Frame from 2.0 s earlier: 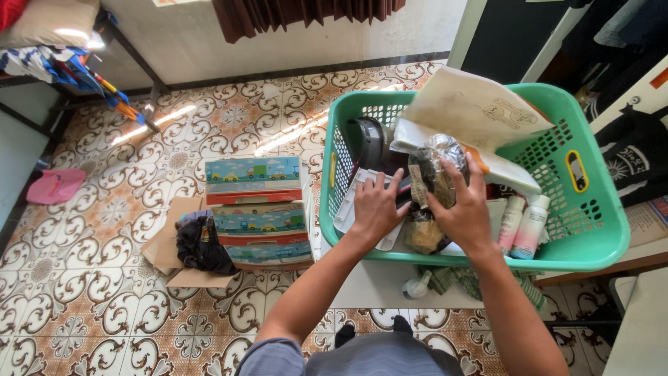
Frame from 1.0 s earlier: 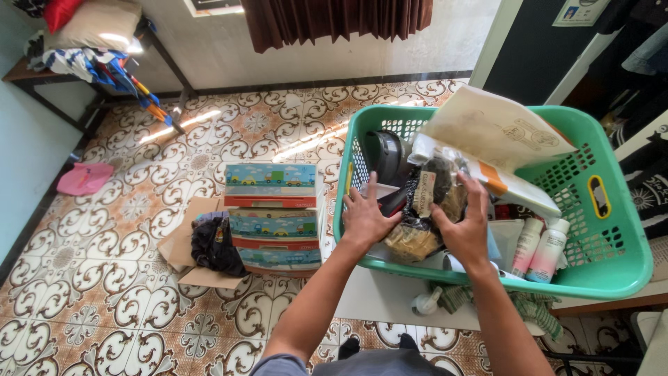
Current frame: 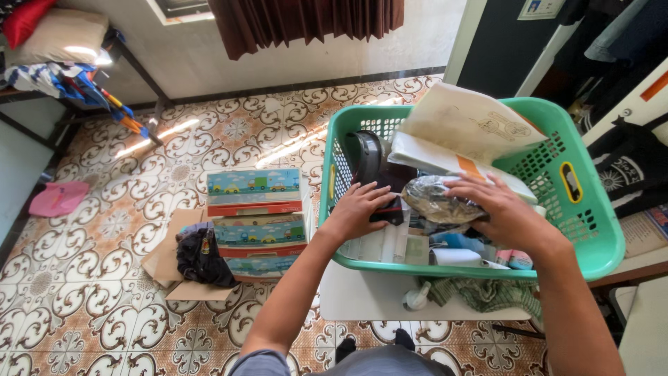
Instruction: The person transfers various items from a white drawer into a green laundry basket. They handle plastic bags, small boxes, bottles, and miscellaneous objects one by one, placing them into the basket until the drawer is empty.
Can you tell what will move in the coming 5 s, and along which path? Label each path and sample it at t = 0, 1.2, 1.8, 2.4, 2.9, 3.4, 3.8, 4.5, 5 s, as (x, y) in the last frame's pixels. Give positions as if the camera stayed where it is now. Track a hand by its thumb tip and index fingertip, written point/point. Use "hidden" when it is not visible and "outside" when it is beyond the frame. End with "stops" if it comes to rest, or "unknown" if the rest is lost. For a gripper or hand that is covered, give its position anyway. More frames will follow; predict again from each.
black and red item in flat packaging: (382, 214) (371, 204) stops
left hand: (386, 224)/(392, 194) (477, 297)/(492, 280) outside outside outside/(628, 361) outside/(603, 358) outside/(594, 370) outside/(595, 375) outside/(628, 368)
right hand: (468, 230)/(444, 192) (513, 337)/(530, 320) outside outside outside outside outside outside outside

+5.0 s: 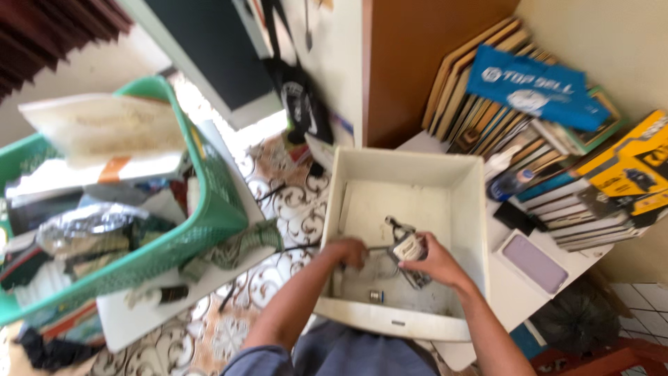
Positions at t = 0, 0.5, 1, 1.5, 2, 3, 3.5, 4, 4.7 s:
white plastic drawer: (405, 240) (405, 240) (405, 240) (405, 240) (405, 240) (405, 240) (397, 221) (395, 230) (412, 241)
silver battery charger with black cord: (410, 256) (414, 237) (401, 238) (283, 249) (106, 218) (159, 216) (149, 211) stops
small clear plastic case: (353, 269) (389, 214) (375, 226) (238, 262) (56, 247) hidden hidden hidden hidden
left hand: (359, 271)/(365, 256) (382, 218)/(386, 212) (375, 240)/(368, 215) (245, 269)/(241, 240) (62, 263)/(46, 235) (109, 230)/(98, 215) (290, 214)/(310, 204) (312, 213)/(319, 215) (338, 296)/(342, 282)
right hand: (402, 264)/(414, 237) (422, 233)/(411, 222) (404, 240)/(394, 218) (273, 264)/(264, 216) (90, 249)/(81, 210) (152, 224)/(151, 199) (295, 258)/(317, 252) (312, 295)/(323, 290) (393, 363)/(394, 341)

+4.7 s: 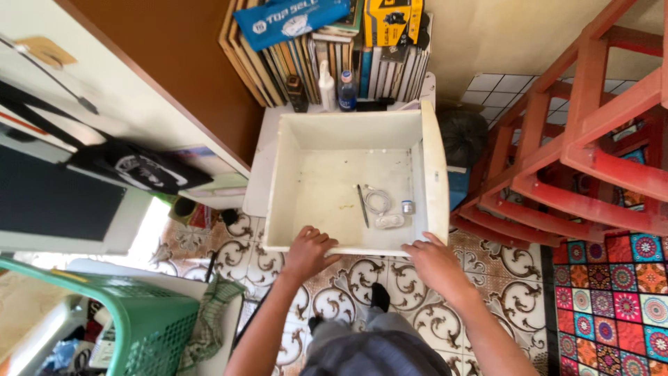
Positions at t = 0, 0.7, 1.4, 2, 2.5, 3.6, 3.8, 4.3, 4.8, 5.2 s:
coiled white cable and pen: (376, 202) (376, 202) (375, 201) (364, 161) (352, 189) outside outside outside outside outside
small white oval bottle: (388, 221) (388, 221) (389, 222) (390, 180) (386, 181) outside outside outside outside outside
tiny blue-capped jar: (407, 207) hidden hidden (413, 187) (386, 208) outside outside outside outside outside
left hand: (341, 256)/(335, 245) (354, 210)/(367, 194) (357, 209)/(368, 199) (363, 167)/(356, 173) (340, 191)/(353, 195) outside outside outside outside outside
right hand: (416, 257)/(404, 245) (407, 213)/(401, 187) (408, 226)/(398, 214) (390, 192)/(401, 176) (389, 188)/(385, 194) outside outside outside outside outside

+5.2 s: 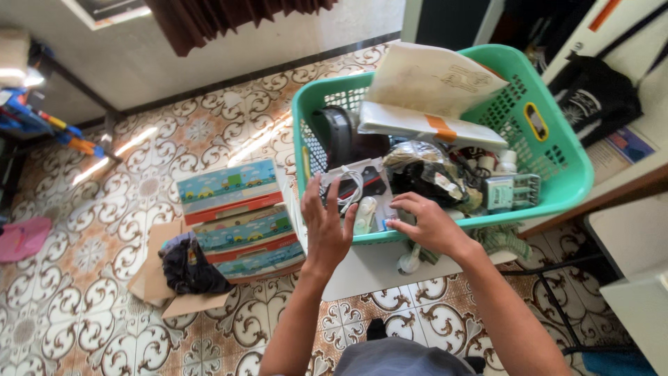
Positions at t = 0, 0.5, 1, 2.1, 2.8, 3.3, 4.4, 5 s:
white plastic drawer: (639, 319) (639, 319) (639, 319) (639, 319) (639, 319) (639, 319) (639, 319) outside
left hand: (355, 206)/(336, 179) (495, 235)/(499, 212) outside (629, 308)/(640, 300) outside (577, 241)/(580, 235) (533, 247)/(544, 236) (660, 292)/outside
right hand: (388, 226)/(390, 207) (529, 271)/(525, 244) outside outside outside (578, 241)/(581, 233) (576, 257)/(583, 246) outside

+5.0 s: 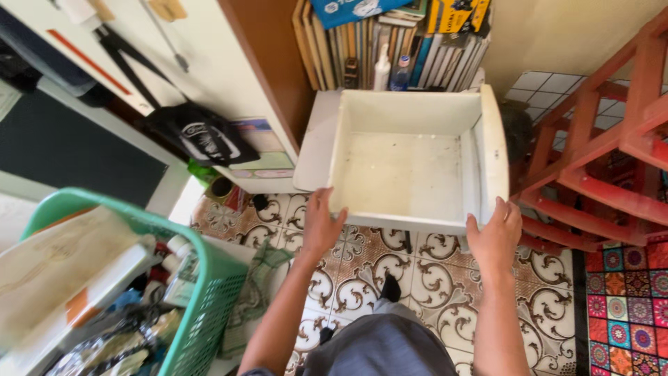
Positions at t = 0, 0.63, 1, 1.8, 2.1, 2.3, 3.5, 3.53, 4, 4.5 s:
white plastic drawer: (415, 160) (404, 148) (396, 138) (399, 135) (401, 132) (404, 139) (413, 159) (412, 158) (416, 159) (431, 152)
left hand: (344, 209)/(329, 187) (319, 182)/(315, 172) (309, 183)/(308, 175) (310, 183)/(310, 175) (313, 183)/(312, 177) (317, 182)/(316, 175) (327, 178)/(323, 169) (327, 178)/(323, 169) (331, 179)/(328, 170) (346, 172)/(343, 164)
right hand: (470, 215)/(500, 196) (475, 204)/(500, 187) (452, 191)/(488, 168) (440, 182)/(477, 161) (440, 177)/(480, 162) (468, 189)/(501, 171) (476, 220)/(504, 208) (476, 220)/(503, 208) (483, 224)/(507, 209) (500, 215)/(521, 203)

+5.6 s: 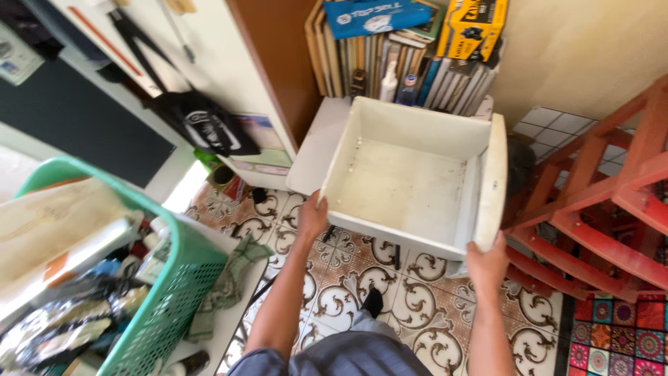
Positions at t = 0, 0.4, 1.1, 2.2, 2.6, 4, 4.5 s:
white plastic drawer: (412, 178) (395, 208) (306, 372) outside outside outside outside
left hand: (325, 197)/(323, 187) (297, 232)/(298, 218) outside outside outside outside outside
right hand: (471, 242)/(497, 227) (473, 282)/(494, 260) outside outside outside outside outside

